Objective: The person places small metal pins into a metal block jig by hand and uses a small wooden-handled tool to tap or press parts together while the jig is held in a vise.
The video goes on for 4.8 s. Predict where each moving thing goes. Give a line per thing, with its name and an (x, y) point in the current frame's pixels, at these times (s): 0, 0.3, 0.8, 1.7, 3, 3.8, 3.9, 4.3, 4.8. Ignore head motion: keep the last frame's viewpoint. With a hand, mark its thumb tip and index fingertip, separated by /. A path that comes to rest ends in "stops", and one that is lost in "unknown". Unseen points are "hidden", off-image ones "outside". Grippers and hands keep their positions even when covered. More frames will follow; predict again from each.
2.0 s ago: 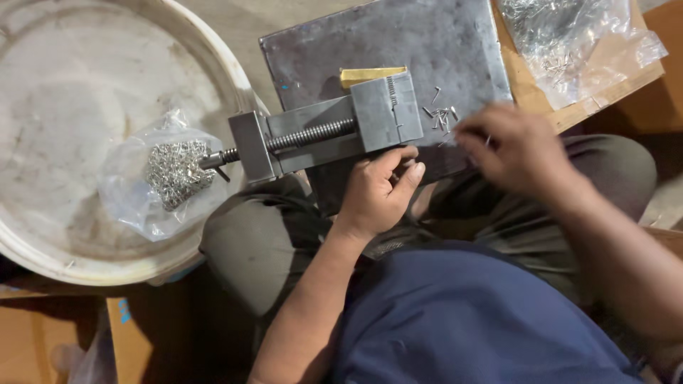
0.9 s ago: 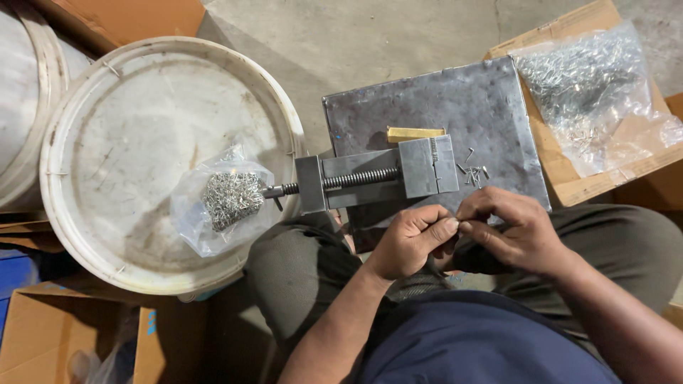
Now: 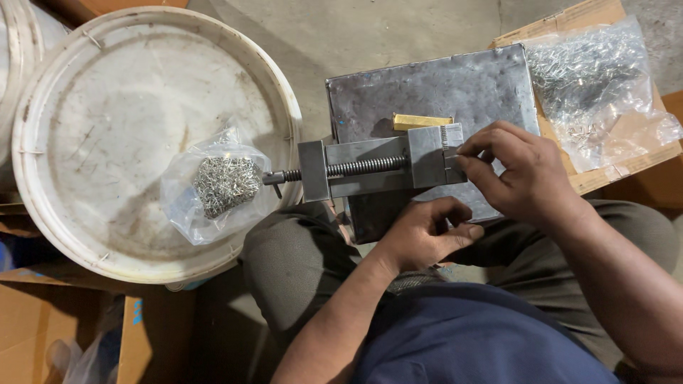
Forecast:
small metal pin: hidden hidden hidden hidden (481, 158) (457, 154) (457, 154) (459, 151) (455, 148)
left hand: (481, 236)/(474, 223) (483, 235)/(476, 222) (478, 236)/(470, 220) (457, 224)/(453, 219) (440, 135)/(422, 93) (424, 87)/(432, 57) (426, 88)/(433, 58) (431, 93)/(436, 60) (431, 95)/(434, 59)
right hand: (463, 159)/(468, 151) (465, 152)/(469, 145) (453, 153)/(455, 145) (485, 195)/(488, 191) (491, 167)/(495, 157) (466, 159)/(470, 152) (466, 159)/(470, 152) (467, 156)/(472, 150) (465, 153)/(468, 148)

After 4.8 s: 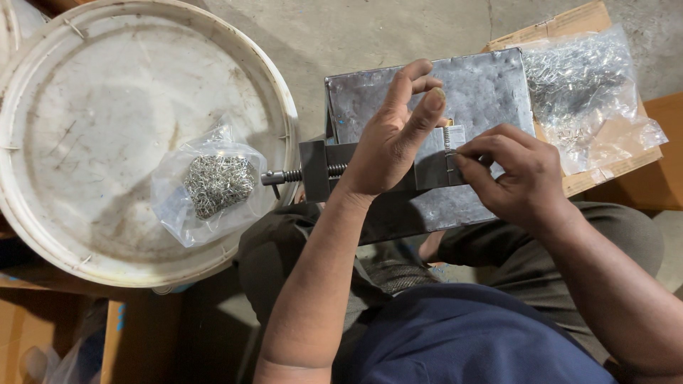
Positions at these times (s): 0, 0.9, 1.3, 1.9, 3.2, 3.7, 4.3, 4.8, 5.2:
left hand: (432, 99)/(430, 62) (432, 106)/(429, 65) (436, 106)/(432, 65) (437, 106)/(432, 64) (435, 104)/(430, 65) (433, 105)/(431, 63) (426, 107)/(423, 65) (409, 168)/(394, 136) (450, 223)/(441, 218)
right hand: (460, 158)/(463, 152) (457, 163)/(461, 156) (462, 161)/(467, 154) (461, 160)/(466, 152) (464, 160)/(469, 154) (461, 177)/(465, 168) (496, 184)/(498, 172) (463, 219)/(462, 194) (487, 152)/(490, 144)

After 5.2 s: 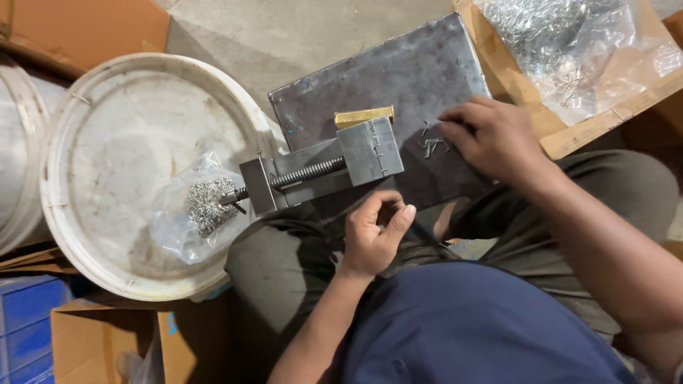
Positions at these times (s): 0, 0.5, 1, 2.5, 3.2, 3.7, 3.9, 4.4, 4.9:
small metal pin: hidden hidden hidden hidden hidden (437, 205) (424, 197) (397, 155) (390, 160)
left hand: (411, 207)/(404, 203) (415, 207)/(405, 199) (433, 217)/(434, 214) (412, 213)/(412, 206) (432, 201)/(428, 197) (430, 206)/(430, 206) (412, 200)/(422, 208) (408, 193)/(416, 193) (414, 199)/(417, 198)
right hand: (445, 128)/(448, 118) (431, 129)/(435, 119) (443, 198)/(442, 207) (469, 139)/(471, 129) (450, 158)/(459, 154) (447, 208)/(449, 195) (432, 196)/(434, 185) (409, 159)/(410, 149) (421, 140)/(417, 131)

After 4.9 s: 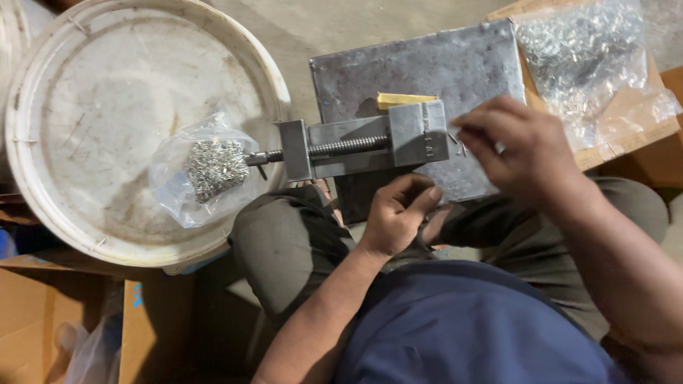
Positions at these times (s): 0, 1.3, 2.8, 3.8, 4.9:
small metal pin: hidden (477, 147) (434, 140) (432, 141) hidden
left hand: (438, 193)/(439, 193) (448, 198)/(444, 189) (453, 198)/(448, 207) (451, 200)/(451, 210) (453, 211)/(452, 204)
right hand: (460, 133)/(458, 125) (487, 140)/(484, 141) (445, 146)/(449, 138) (461, 146)/(459, 137) (443, 143)/(447, 134)

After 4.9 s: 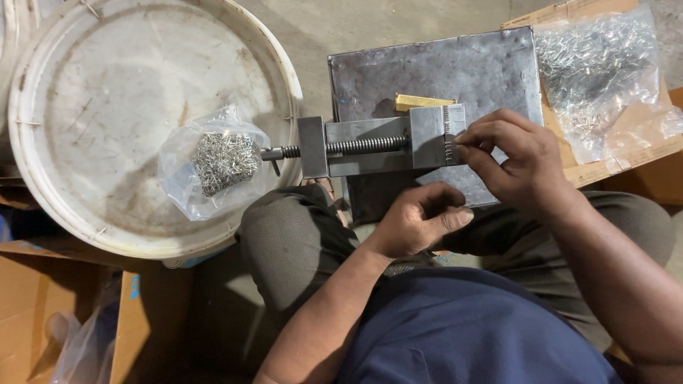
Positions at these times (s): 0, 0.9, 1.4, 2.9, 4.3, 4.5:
left hand: (465, 217)/(464, 210) (453, 213)/(450, 208) (420, 202)/(418, 199) (462, 199)/(454, 190) (459, 208)/(459, 205) (457, 208)/(458, 205)
right hand: (460, 149)/(465, 139) (490, 157)/(492, 147) (462, 149)/(470, 146) (466, 201)/(466, 188) (454, 162)/(455, 152) (477, 147)/(477, 137)

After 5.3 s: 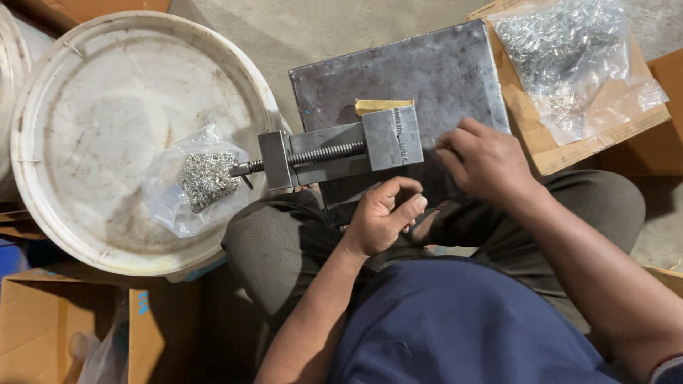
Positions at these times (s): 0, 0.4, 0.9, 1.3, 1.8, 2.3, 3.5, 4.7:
small metal pin: hidden (429, 198) (413, 158) (408, 155) stops
small metal pin: hidden hidden hidden hidden hidden hidden (455, 150) (419, 153)
left hand: (423, 203)/(424, 194) (424, 197)/(426, 206) (420, 199)/(426, 192) (423, 201)/(428, 197) (425, 201)/(428, 196) (425, 200)/(428, 196) (426, 202)/(429, 191) (416, 194)/(419, 175)
right hand: (440, 154)/(444, 147) (438, 196)/(436, 195) (427, 162)/(431, 154) (421, 156)/(423, 146) (417, 157)/(417, 145) (416, 158)/(413, 146) (465, 150)/(463, 151) (428, 156)/(434, 150)

